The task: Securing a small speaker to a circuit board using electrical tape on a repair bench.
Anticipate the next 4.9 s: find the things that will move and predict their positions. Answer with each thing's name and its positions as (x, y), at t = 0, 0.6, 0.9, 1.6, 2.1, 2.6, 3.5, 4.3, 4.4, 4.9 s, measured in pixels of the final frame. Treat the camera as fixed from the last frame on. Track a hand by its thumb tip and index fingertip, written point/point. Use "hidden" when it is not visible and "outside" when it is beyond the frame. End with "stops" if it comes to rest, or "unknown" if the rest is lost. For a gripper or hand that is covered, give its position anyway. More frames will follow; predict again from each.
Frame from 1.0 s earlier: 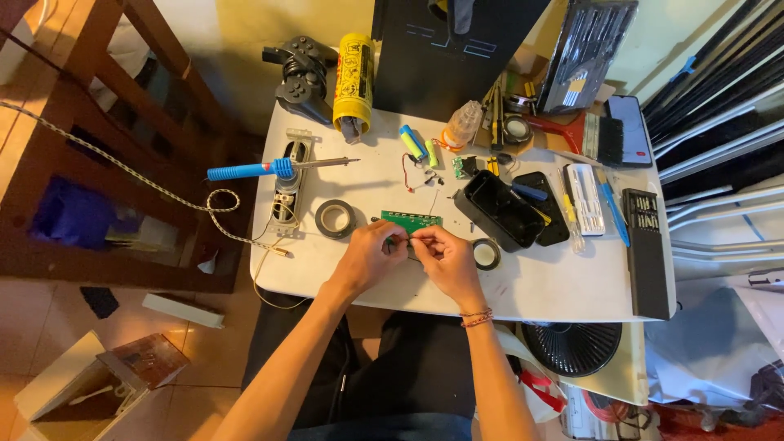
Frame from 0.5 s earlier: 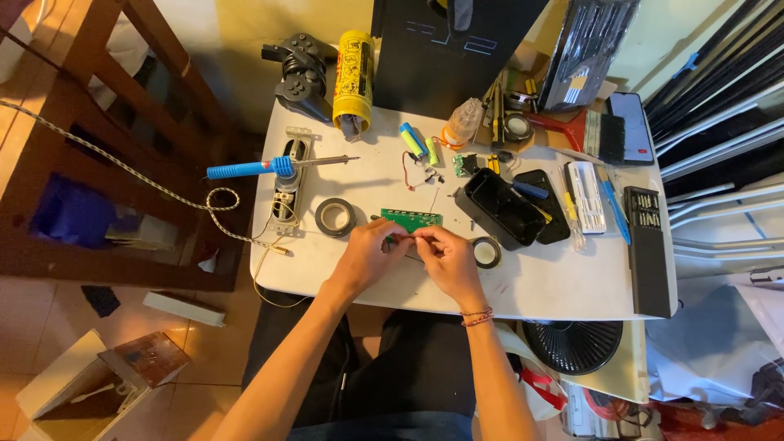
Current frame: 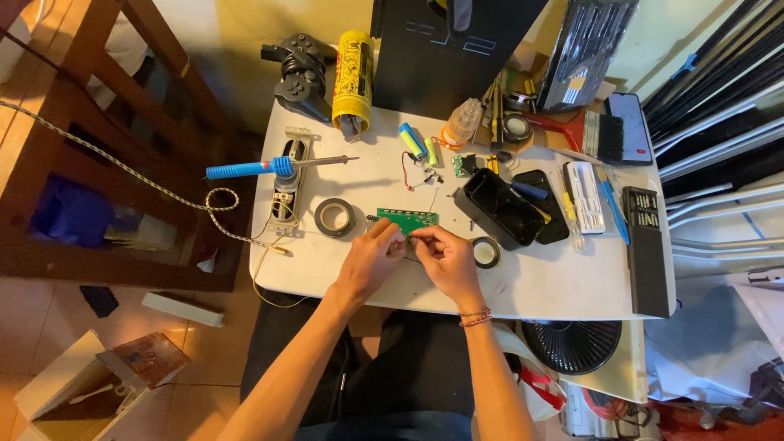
left hand: (399, 244)/(397, 244) (406, 240)/(404, 236) (406, 240)/(405, 241) (408, 237)/(409, 231) (412, 235)/(410, 233) (411, 232)/(409, 233) (405, 236)/(408, 231) stops

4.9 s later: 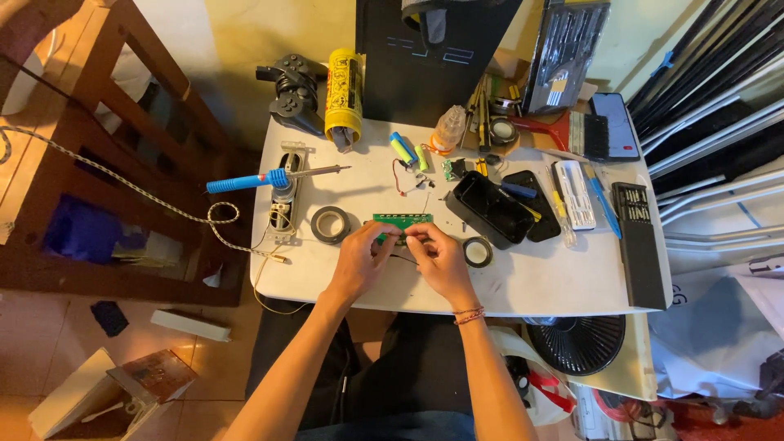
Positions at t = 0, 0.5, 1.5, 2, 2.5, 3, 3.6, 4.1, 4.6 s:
left hand: (395, 236)/(400, 234) (394, 242)/(396, 230) (396, 239)/(400, 235) (396, 241)/(397, 231) (394, 242)/(397, 232) (379, 242)/(386, 226) (389, 256)/(395, 235) (390, 248)/(392, 242) (390, 247)/(392, 241)
right hand: (408, 241)/(406, 238) (406, 242)/(403, 238) (411, 242)/(406, 238) (415, 239)/(407, 234) (415, 239)/(408, 232) (442, 234)/(426, 227) (436, 237)/(425, 237) (420, 243)/(407, 245) (418, 244)/(405, 240)

